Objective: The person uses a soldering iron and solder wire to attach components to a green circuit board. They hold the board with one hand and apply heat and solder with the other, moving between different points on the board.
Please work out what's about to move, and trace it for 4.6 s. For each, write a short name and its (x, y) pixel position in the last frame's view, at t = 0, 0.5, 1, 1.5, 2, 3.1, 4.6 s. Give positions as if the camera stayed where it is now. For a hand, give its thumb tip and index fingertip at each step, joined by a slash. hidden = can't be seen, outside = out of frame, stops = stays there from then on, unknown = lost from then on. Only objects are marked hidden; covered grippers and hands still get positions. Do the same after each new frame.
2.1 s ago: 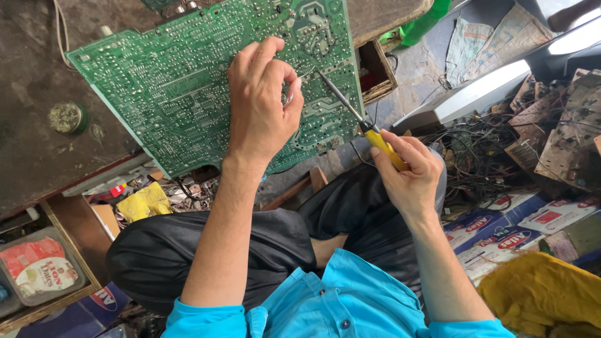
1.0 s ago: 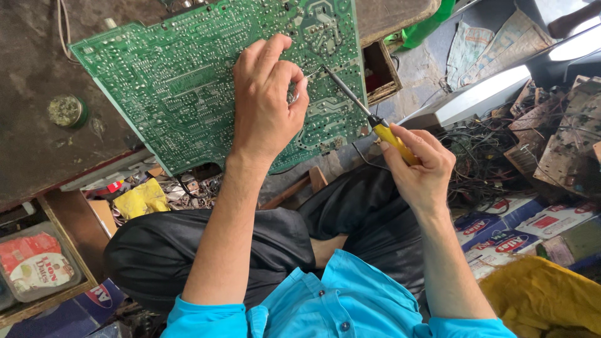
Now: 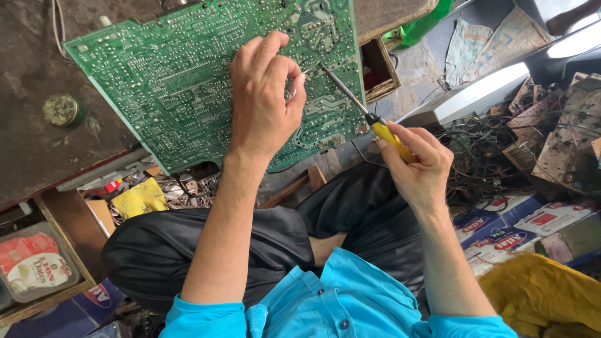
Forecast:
yellow-handled soldering iron: (373, 119) (421, 116) (390, 165) (389, 169) (406, 163) (357, 154) (352, 149)
small coil of solder wire: (293, 88) (252, 140) (249, 198) (265, 165) (262, 150) (279, 136) (280, 133)
left hand: (300, 76)/(294, 74) (270, 121)/(262, 120) (260, 184)/(253, 180) (278, 146)/(269, 148) (269, 135)/(263, 137) (286, 123)/(277, 122) (286, 117)/(275, 117)
right hand: (385, 142)/(391, 124) (423, 140)/(434, 124) (399, 187)/(408, 172) (396, 190)/(406, 174) (410, 186)/(421, 170) (367, 176)/(374, 159) (361, 169)/(365, 152)

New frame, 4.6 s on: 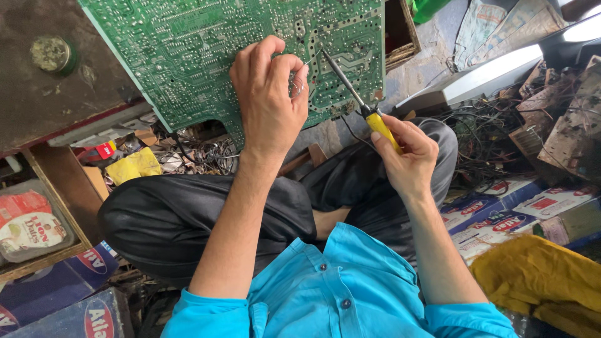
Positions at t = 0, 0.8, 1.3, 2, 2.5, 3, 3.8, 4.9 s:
small coil of solder wire: (299, 85) (299, 86) (300, 83) (297, 83) (300, 84) (300, 82) (254, 108) (279, 99)
left hand: (306, 69)/(296, 66) (307, 70)/(297, 68) (309, 68)/(299, 65) (304, 68)/(295, 65) (308, 69)/(297, 68) (310, 70)/(300, 67) (268, 88)/(256, 86) (287, 87)/(277, 88)

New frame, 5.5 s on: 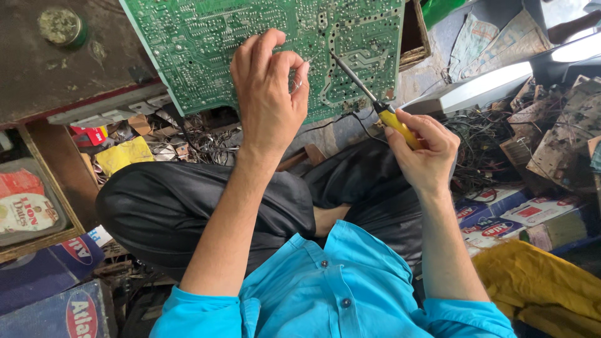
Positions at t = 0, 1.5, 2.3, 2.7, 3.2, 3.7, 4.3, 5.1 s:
yellow-handled soldering iron: (381, 108) (375, 107) (372, 108) (372, 108) (369, 113) (400, 114) (354, 139) (372, 124)
small coil of solder wire: (298, 81) (298, 83) (296, 83) (295, 82) (259, 79) (209, 83) (282, 74) (272, 70)
left hand: (306, 68)/(295, 65) (306, 71)/(296, 66) (307, 68)/(297, 65) (306, 69)/(297, 66) (280, 58)/(271, 57) (230, 65)/(219, 64) (286, 58)/(281, 60) (288, 63)/(278, 59)
right hand: (392, 127)/(398, 110) (384, 127)/(392, 111) (383, 130)/(388, 113) (383, 129)/(388, 112) (379, 135)/(384, 119) (403, 145)/(414, 126) (361, 168)/(367, 148) (379, 151)/(390, 133)

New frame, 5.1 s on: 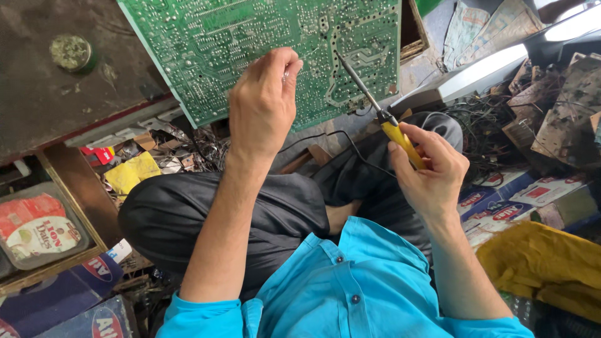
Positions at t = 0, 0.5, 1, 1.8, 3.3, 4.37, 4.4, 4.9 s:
yellow-handled soldering iron: (385, 117) (379, 115) (377, 113) (377, 109) (99, 80) (378, 115) stops
small coil of solder wire: (286, 74) (300, 84) (300, 83) (300, 82) (60, 166) (300, 80) stops
left hand: (300, 66)/(292, 62) (305, 69)/(299, 68) (305, 68)/(300, 68) (305, 69)/(299, 68) (35, 136)/(46, 136) (307, 67)/(298, 70) stops
right hand: (394, 144)/(404, 125) (390, 139)/(399, 121) (389, 135)/(395, 118) (386, 130)/(392, 113) (126, 97)/(126, 78) (390, 139)/(399, 119) stops

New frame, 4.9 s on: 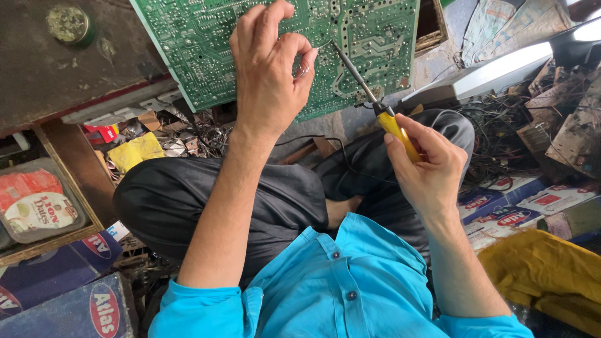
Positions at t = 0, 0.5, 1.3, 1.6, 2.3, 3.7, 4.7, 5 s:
yellow-handled soldering iron: (380, 109) (381, 108) (380, 108) (394, 104) (383, 106) (393, 105) (392, 99) (392, 98)
right hand: (392, 136)/(401, 115) (392, 135)/(401, 114) (390, 136)/(400, 114) (403, 131)/(415, 111) (394, 131)/(400, 111) (406, 127)/(412, 108) (404, 118)/(410, 101) (405, 115)/(408, 98)

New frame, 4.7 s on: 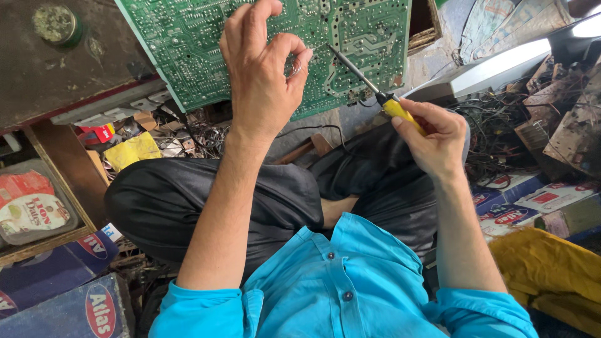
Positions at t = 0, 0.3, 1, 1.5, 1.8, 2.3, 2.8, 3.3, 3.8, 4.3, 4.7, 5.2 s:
yellow-handled soldering iron: (385, 99) (385, 97) (386, 94) (386, 98) (392, 94) (388, 97) (387, 97) (404, 94) (389, 100) stops
right hand: (398, 117)/(403, 100) (398, 114)/(401, 98) (399, 112)/(403, 96) (401, 116)/(407, 99) (404, 114)/(410, 97) (400, 116)/(405, 99) (399, 115)/(404, 98) (411, 114)/(417, 96) (402, 119)/(408, 102) (399, 119)/(405, 101) stops

